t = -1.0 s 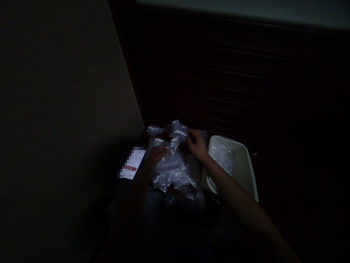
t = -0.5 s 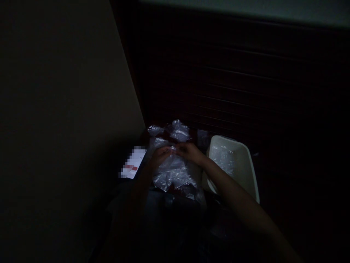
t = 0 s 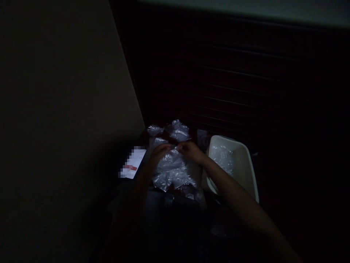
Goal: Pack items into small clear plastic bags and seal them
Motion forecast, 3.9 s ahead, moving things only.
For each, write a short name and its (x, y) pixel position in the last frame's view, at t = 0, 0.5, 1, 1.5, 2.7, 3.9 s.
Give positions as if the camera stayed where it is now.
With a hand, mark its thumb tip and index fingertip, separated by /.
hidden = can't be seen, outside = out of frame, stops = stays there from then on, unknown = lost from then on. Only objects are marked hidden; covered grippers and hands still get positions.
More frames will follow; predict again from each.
small clear plastic bag: (173, 153) (175, 154) (176, 147) (175, 151) (176, 142) (219, 160)
right hand: (178, 150)/(176, 150) (178, 148)/(177, 148) (179, 142)/(179, 143) (177, 146)/(179, 149) (183, 137)/(183, 137) (206, 168)/(206, 159)

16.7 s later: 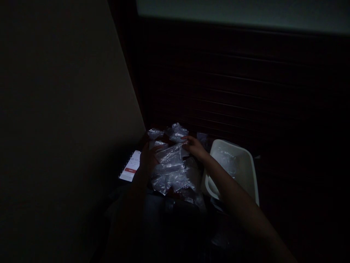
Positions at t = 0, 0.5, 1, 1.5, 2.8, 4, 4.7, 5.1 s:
right hand: (183, 146)/(180, 139) (181, 149)/(177, 141) (174, 156)/(172, 152) (173, 157)/(172, 154) (177, 149)/(176, 147) (175, 153)/(177, 150) (176, 149)/(180, 150) (176, 148)/(178, 149)

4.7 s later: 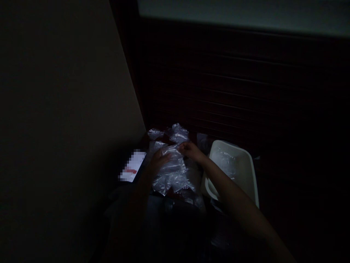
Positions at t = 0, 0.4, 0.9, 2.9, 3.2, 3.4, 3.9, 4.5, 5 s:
small clear plastic bag: (173, 153) (172, 152) (205, 134) hidden hidden hidden hidden hidden hidden
small clear plastic bag: hidden hidden hidden (169, 158) (169, 157) (171, 156) (171, 150) (168, 149) (170, 153)
left hand: (170, 153)/(170, 149) (170, 154)/(170, 151) (167, 152)/(167, 152) (158, 149)/(158, 150) (159, 150)/(159, 151) (160, 150)/(159, 150) (163, 150)/(163, 147) unknown
right hand: (176, 149)/(180, 151) (176, 148)/(178, 150) (212, 130)/(211, 130) unknown

